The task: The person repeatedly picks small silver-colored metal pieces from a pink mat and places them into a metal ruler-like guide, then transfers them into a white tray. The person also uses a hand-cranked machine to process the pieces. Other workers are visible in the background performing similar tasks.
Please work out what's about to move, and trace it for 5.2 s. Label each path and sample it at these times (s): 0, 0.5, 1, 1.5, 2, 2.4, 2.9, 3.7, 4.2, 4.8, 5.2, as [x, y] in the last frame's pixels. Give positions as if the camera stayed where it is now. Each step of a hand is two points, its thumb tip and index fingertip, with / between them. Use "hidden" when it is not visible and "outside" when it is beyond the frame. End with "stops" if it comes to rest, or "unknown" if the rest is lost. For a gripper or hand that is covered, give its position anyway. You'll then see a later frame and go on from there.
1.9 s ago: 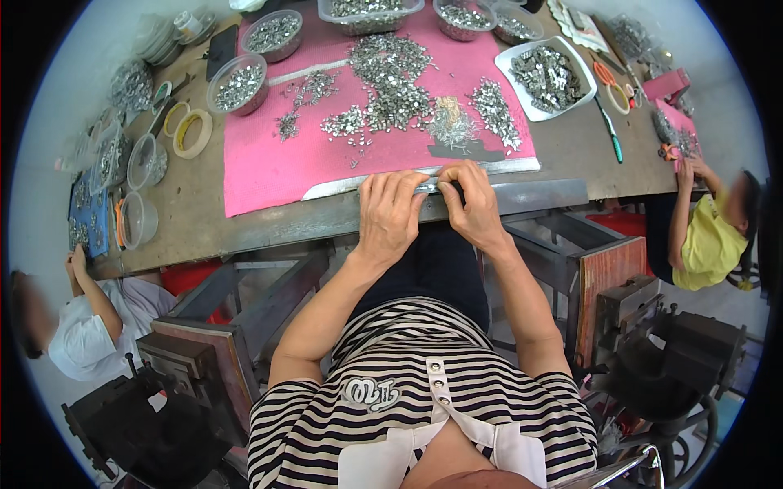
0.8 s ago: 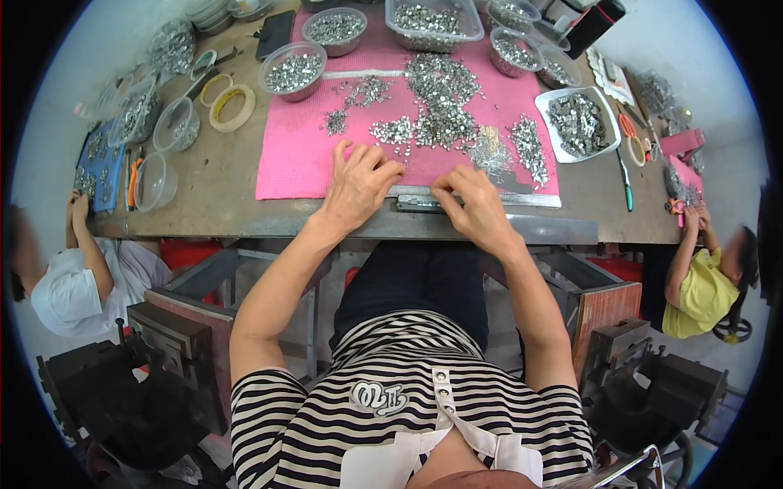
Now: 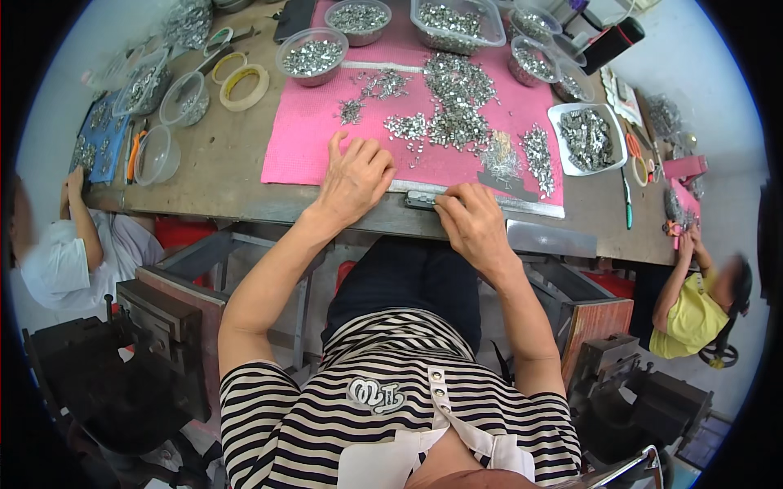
left hand: [391, 169]/[388, 165] [392, 173]/[392, 168] [424, 198]/[422, 193] [425, 206]/[427, 197] [426, 209]/[426, 189] [385, 157]/[388, 139] [356, 110]/[357, 103] [421, 166]/[427, 163] [404, 161]/[413, 152] [382, 161]/[385, 153] [389, 171]/[387, 166]
right hand: [441, 206]/[442, 202] [426, 165]/[433, 163] [447, 175]/[449, 173] [451, 201]/[455, 195] [444, 204]/[447, 199] [436, 177]/[440, 175] [407, 160]/[421, 157] [453, 174]/[457, 170] [449, 201]/[453, 200] [447, 203]/[451, 201] [434, 169]/[435, 164]

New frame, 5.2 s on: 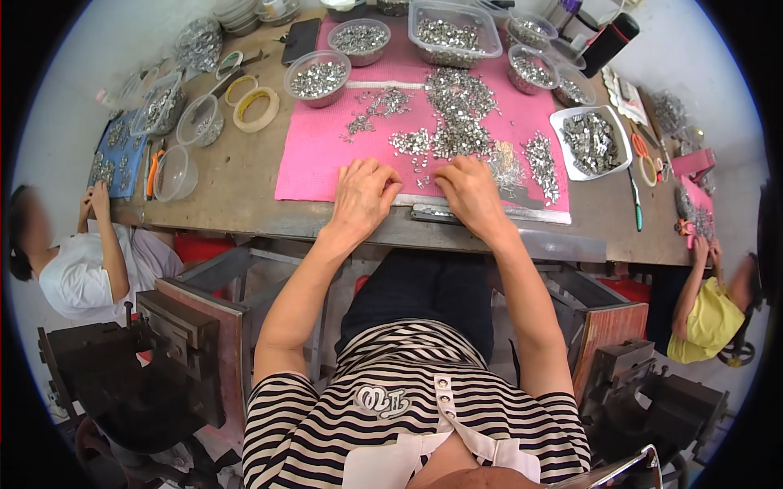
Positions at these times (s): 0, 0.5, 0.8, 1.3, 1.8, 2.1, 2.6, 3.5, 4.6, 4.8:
left hand: [396, 187]/[394, 182] [391, 181]/[390, 177] [393, 181]/[390, 179] [393, 175]/[393, 171] [438, 202]/[438, 199] [451, 214]/[450, 208] [453, 218]/[455, 211] [419, 185]/[415, 174] [392, 176]/[396, 172] [371, 147]/[372, 142]
right hand: [438, 183]/[439, 178] [462, 209]/[464, 205] [460, 215]/[461, 212] [437, 189]/[441, 184] [461, 192]/[468, 189] [461, 192]/[467, 187] [462, 190]/[467, 186] [467, 220]/[468, 214] [477, 217]/[482, 213] [474, 219]/[476, 213]

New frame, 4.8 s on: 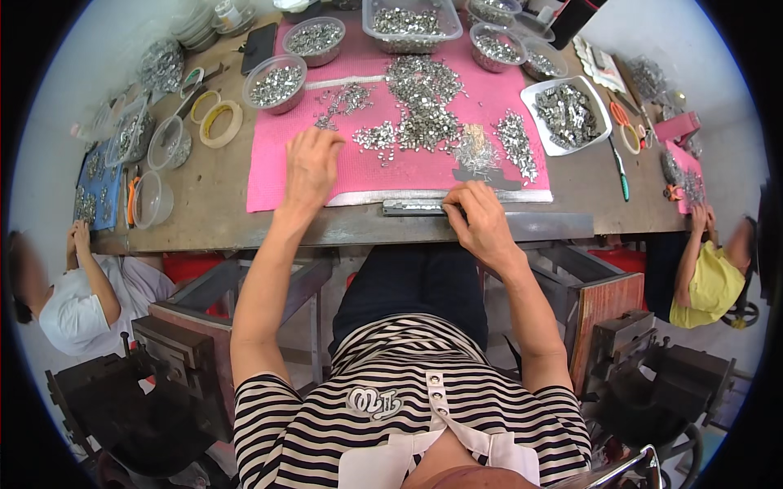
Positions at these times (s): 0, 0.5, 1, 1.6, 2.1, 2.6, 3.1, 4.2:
dark metal ruler-like guide: [429, 208] [428, 209] [435, 209] [454, 206] [455, 205] [461, 201] [432, 208] [432, 208]
left hand: [338, 146]/[339, 141] [360, 158]/[361, 153] [369, 173]/[367, 170] [437, 203]/[439, 198] [441, 206]/[441, 200] [437, 204]/[437, 198] [423, 200]/[409, 158] [542, 242]/[550, 185]
right hand: [450, 207]/[452, 201] [449, 217]/[446, 207] [491, 196]/[490, 188] [488, 196]/[489, 188] [486, 196]/[488, 187] [491, 191]/[490, 184] [640, 202]/[620, 193] [633, 203]/[623, 200]

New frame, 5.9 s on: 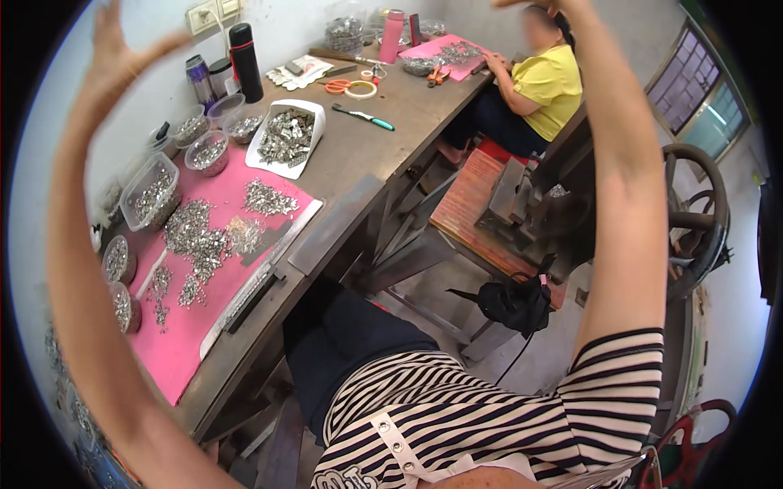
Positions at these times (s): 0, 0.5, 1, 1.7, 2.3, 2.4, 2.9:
dark metal ruler-like guide: [254, 300] [254, 300] [254, 300] [254, 300] [245, 315] [245, 314] [482, 204]
right hand: outside outside outside/[584, 1] [317, 262]/[277, 228] [291, 298]/[271, 272] [294, 300]/[274, 272] [499, 244]/[512, 222]

